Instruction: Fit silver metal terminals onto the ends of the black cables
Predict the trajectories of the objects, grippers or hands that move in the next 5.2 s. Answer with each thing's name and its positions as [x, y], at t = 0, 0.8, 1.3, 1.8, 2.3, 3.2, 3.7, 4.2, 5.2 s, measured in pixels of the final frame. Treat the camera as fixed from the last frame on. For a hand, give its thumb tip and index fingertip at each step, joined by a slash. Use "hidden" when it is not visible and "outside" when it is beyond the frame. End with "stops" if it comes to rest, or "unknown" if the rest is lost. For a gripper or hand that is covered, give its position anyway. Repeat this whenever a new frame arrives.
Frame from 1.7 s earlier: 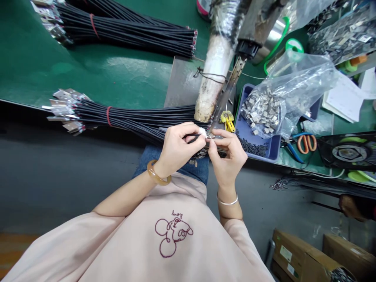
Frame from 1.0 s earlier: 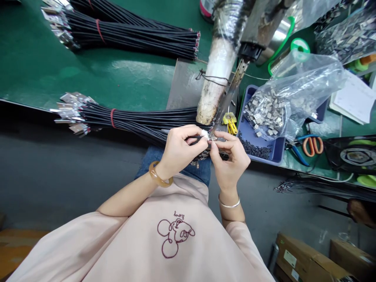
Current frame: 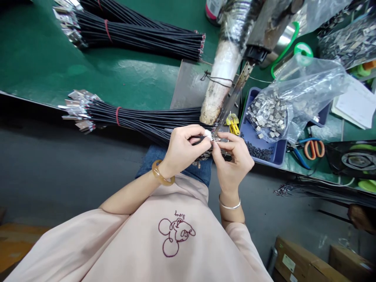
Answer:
silver metal terminal: [216, 139] [217, 141] [216, 141] [213, 143] [215, 137] [213, 142] [212, 146] [215, 151] [215, 143]
left hand: [207, 139]/[208, 144] [208, 141]/[209, 146] [208, 142]/[209, 147] [207, 144]/[210, 144] [210, 140]/[211, 139] [208, 144]/[210, 144] [205, 148]/[205, 153] [210, 153]/[207, 155] [206, 148]/[200, 150]
right hand: [215, 144]/[215, 145] [217, 146]/[217, 149] [217, 146]/[217, 149] [215, 145]/[215, 148] [215, 142]/[214, 146] [213, 148]/[212, 151] [212, 148]/[212, 154] [251, 141]/[252, 144] [217, 144]/[212, 150]

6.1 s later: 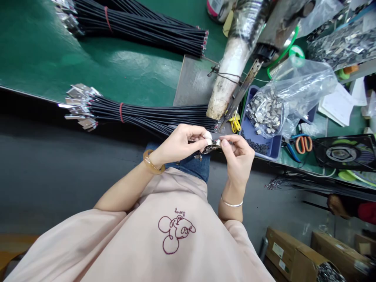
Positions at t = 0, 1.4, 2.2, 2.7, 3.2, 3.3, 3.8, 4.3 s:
bundle of black cables with red band: [144, 117] [144, 117] [144, 117] [144, 117] [144, 117] [144, 117] [143, 116] [150, 105]
silver metal terminal: [217, 143] [221, 135] [221, 133] [220, 135] [219, 154] [212, 163] hidden hidden
left hand: [211, 144]/[209, 148] [215, 135]/[213, 139] [216, 135]/[214, 138] [216, 135]/[214, 140] [213, 152]/[215, 155] [210, 153]/[214, 154] [187, 119]/[183, 108] [194, 107]/[187, 99]
right hand: [223, 139]/[219, 139] [222, 148]/[226, 139] [224, 137]/[223, 137] [223, 138]/[222, 141] [237, 151]/[239, 147] [247, 147]/[249, 144] [252, 136]/[253, 138] [252, 138]/[253, 141]

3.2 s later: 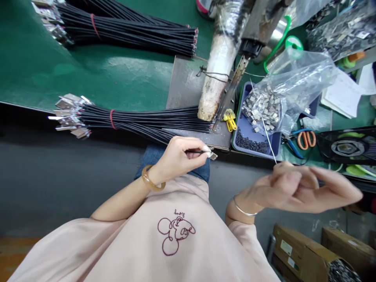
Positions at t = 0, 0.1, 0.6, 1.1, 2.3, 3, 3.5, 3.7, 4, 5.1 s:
bundle of black cables with red band: [135, 121] [135, 121] [136, 121] [142, 109] [138, 113] stops
silver metal terminal: [213, 156] [206, 165] hidden hidden hidden hidden hidden hidden hidden hidden
silver metal terminal: hidden hidden hidden hidden [222, 139] [222, 139] [214, 134] [214, 135] [214, 134] [215, 137]
left hand: [207, 153]/[210, 157] [204, 155]/[207, 155] [180, 121]/[175, 110] [187, 108]/[180, 101] [206, 140]/[206, 144] [208, 142]/[208, 144] [207, 136]/[206, 141] [207, 135]/[207, 140] [208, 134]/[209, 138] [206, 136]/[207, 141]
right hand: [232, 151]/[235, 147] [243, 146]/[245, 143] [250, 134]/[250, 136] [250, 136]/[251, 139] [224, 144]/[224, 144] [227, 143]/[228, 145] [215, 143]/[214, 145] [215, 142]/[213, 144] [214, 141]/[212, 144] [216, 140]/[216, 143]

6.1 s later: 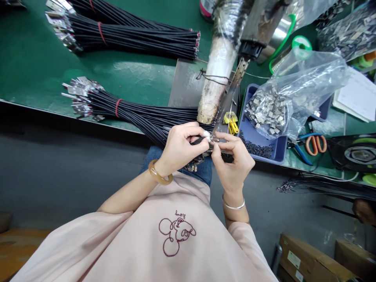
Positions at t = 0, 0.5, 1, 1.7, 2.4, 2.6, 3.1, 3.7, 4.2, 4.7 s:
silver metal terminal: [215, 139] [214, 137] [214, 139] [215, 140] [210, 141] [210, 140] [213, 136] [212, 142] [206, 153] [208, 152]
left hand: [205, 139]/[208, 143] [205, 138]/[208, 141] [205, 140]/[207, 143] [206, 142]/[208, 144] [204, 143]/[205, 143] [203, 142]/[206, 143] [206, 139]/[208, 139] [207, 142]/[208, 143] [202, 152]/[199, 159] [203, 149]/[205, 151]
right hand: [215, 146]/[215, 148] [214, 142]/[213, 145] [214, 145]/[214, 147] [216, 146]/[216, 149] [212, 145]/[214, 149] [213, 144]/[212, 146] [214, 140]/[212, 142] [214, 147]/[212, 150] [216, 148]/[219, 152] [209, 155]/[210, 151]

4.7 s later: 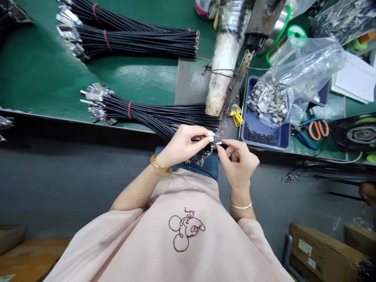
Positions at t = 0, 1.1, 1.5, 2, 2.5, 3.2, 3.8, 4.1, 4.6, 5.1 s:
silver metal terminal: [218, 143] [221, 139] [221, 132] [218, 132] [220, 132] [217, 139] [221, 131] [221, 129] [220, 131] [220, 132]
left hand: [213, 140]/[214, 143] [213, 138]/[210, 145] [214, 138]/[210, 140] [212, 140]/[209, 142] [211, 140]/[209, 143] [214, 140]/[211, 143] [214, 132]/[215, 136] stops
right hand: [219, 146]/[220, 142] [264, 124]/[265, 129] [252, 128]/[253, 128] [223, 132]/[218, 140] [219, 134]/[219, 144] [223, 138]/[227, 142] [223, 134]/[225, 137] [224, 132]/[224, 136] stops

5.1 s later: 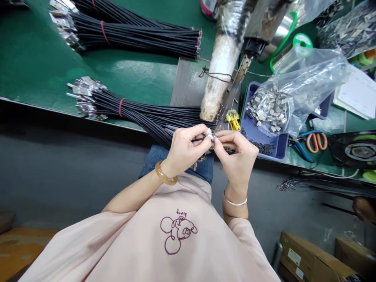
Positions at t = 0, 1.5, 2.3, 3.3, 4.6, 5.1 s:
left hand: [209, 138]/[208, 143] [202, 136]/[201, 139] [206, 141]/[209, 142] [209, 140]/[206, 143] [209, 141]/[208, 143] [208, 139]/[209, 141]
right hand: [216, 140]/[215, 144] [258, 131]/[260, 133] [260, 134]/[260, 135] [221, 146]/[220, 145] [223, 148]/[224, 149] [221, 150]/[222, 150]

